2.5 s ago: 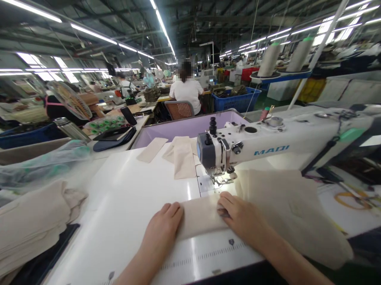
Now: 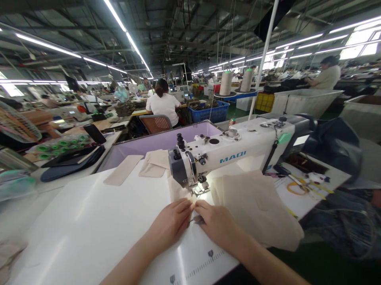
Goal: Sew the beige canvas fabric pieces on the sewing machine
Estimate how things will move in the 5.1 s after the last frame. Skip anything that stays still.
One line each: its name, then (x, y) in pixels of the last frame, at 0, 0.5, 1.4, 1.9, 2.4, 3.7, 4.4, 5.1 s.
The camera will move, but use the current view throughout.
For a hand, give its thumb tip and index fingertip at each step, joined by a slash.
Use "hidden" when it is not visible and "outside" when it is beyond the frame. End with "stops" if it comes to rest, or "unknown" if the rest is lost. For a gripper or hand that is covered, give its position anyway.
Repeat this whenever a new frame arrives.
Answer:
beige canvas fabric piece: (180, 194) (176, 184) (175, 185) (166, 225) (169, 185) (167, 176) (165, 222) (164, 220)
left hand: (192, 215)/(200, 209) (188, 202)/(195, 197) (186, 201)/(193, 194) (198, 227)/(198, 214) (185, 197)/(189, 191) (183, 188)/(181, 197) (184, 211)/(194, 199) (186, 211)/(194, 199)
right hand: (198, 219)/(194, 212) (199, 216)/(194, 212) (200, 219)/(194, 213) (207, 223)/(198, 217) (205, 224)/(199, 219) (205, 221)/(200, 220) (202, 224)/(197, 220) (202, 224)/(198, 219)

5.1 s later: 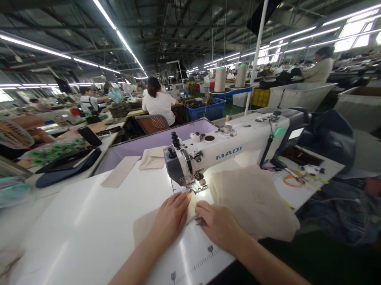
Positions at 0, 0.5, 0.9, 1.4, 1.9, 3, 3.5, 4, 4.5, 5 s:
beige canvas fabric piece: (163, 219) (165, 221) (164, 212) (162, 201) (161, 202) (156, 209) (186, 221) (185, 225) (171, 229) (165, 219)
small metal thread snips: (200, 221) (201, 223) (199, 213) (199, 210) (199, 212) (205, 204) (215, 200) (207, 207) (206, 219) (199, 212)
left hand: (185, 209)/(193, 198) (191, 227)/(201, 213) (189, 214)/(195, 205) (186, 198)/(191, 192) (185, 200)/(191, 193) (177, 205)/(186, 196) (166, 213)/(162, 218) (163, 220)/(157, 226) (201, 221)/(205, 204) (193, 210)/(197, 199)
right hand: (201, 221)/(197, 217) (203, 221)/(198, 217) (200, 213)/(197, 209) (201, 210)/(199, 208) (201, 213)/(198, 211) (205, 203)/(204, 207) (209, 198)/(205, 201) (204, 219)/(200, 198) (205, 218)/(198, 215) (200, 211)/(196, 211)

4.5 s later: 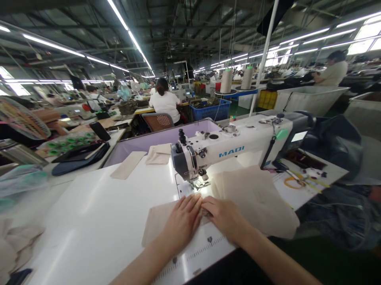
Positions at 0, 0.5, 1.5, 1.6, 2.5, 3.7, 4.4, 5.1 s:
beige canvas fabric piece: (174, 219) (168, 209) (168, 208) (169, 208) (167, 190) (164, 201) (194, 228) (190, 206)
small metal thread snips: (206, 213) (200, 206) (203, 210) (204, 213) (199, 199) (201, 202) (203, 216) (200, 205)
left hand: (202, 214)/(206, 199) (194, 203)/(198, 194) (193, 209)/(200, 197) (192, 216)/(203, 203) (188, 196)/(196, 191) (190, 198)/(192, 193) (192, 215)/(199, 205) (193, 209)/(194, 197)
right hand: (206, 212)/(199, 208) (201, 205)/(197, 205) (204, 210)/(197, 208) (207, 213)/(198, 211) (200, 198)/(194, 199) (203, 203)/(196, 202) (206, 212)/(199, 211) (202, 204)/(197, 204)

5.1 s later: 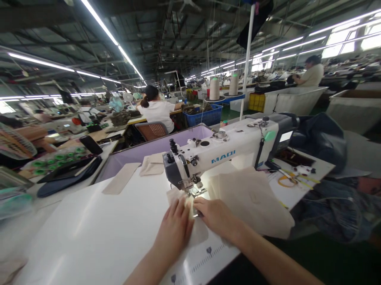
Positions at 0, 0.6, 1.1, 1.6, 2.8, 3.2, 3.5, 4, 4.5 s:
beige canvas fabric piece: (188, 216) (155, 183) stops
beige canvas fabric piece: hidden hidden (246, 202) (247, 201) (185, 231) (181, 226) (181, 241) (172, 248) (174, 250)
small metal thread snips: (198, 214) (240, 228) (242, 221) (241, 230) (221, 231) (214, 212) (210, 260) (205, 248) (219, 267)
left hand: (191, 219)/(191, 206) (163, 190)/(162, 184) (213, 223)/(224, 217) (226, 213)/(227, 220) (159, 252)/(166, 251) (156, 242)/(164, 239) (164, 273)/(168, 231) outside (149, 284)/(162, 281)
right hand: (200, 213)/(195, 213) (236, 231)/(235, 228) (242, 223)/(235, 222) (245, 233)/(236, 228) (218, 239)/(220, 247) (208, 218)/(204, 201) (203, 260)/(198, 258) (189, 276)/(186, 252) (218, 276)/(205, 274)

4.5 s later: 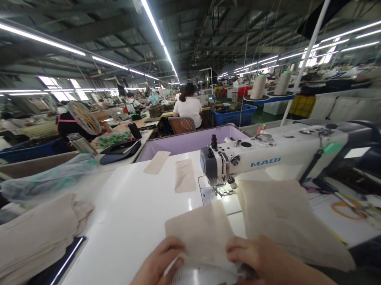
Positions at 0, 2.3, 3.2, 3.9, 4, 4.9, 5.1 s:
beige canvas fabric piece: (201, 237) (201, 229) (202, 233) (203, 207) (207, 205) (208, 196) (209, 195)
small metal thread snips: (245, 271) (227, 219) (231, 221) (226, 229) (227, 228) (222, 223) (222, 222)
right hand: (243, 279)/(230, 271) (223, 218)/(221, 223) (227, 225)/(221, 223) (229, 227)/(223, 224) (230, 228)/(224, 224) (225, 223)/(220, 215) (224, 222)/(220, 216)

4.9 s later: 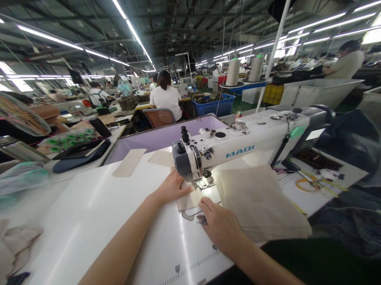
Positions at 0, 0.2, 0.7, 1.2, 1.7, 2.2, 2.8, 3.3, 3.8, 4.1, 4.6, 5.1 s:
beige canvas fabric piece: (188, 193) (188, 193) (187, 192) (185, 189) (182, 180) (180, 178) (169, 215) (171, 217) (170, 205) (169, 197) stops
small metal thread snips: (202, 219) (202, 218) (202, 214) (204, 214) (201, 205) (205, 212) (207, 217) (209, 221) (204, 207) stops
left hand: (193, 187)/(194, 176) (193, 187)/(193, 176) (193, 185)/(193, 176) (197, 212)/(204, 206) (192, 199)/(200, 195) (190, 196)/(197, 190) (200, 220)/(206, 211) (198, 224)/(207, 213) (195, 209)/(200, 203) (193, 198)/(198, 193) (193, 198)/(197, 191) (193, 197)/(197, 189)
right hand: (205, 219)/(200, 211) (204, 218)/(201, 212) (203, 211)/(201, 211) (205, 213)/(200, 208) (204, 204)/(197, 199) (206, 212)/(199, 205) (208, 217)/(200, 206) (210, 219)/(203, 214) (206, 206)/(201, 206) stops

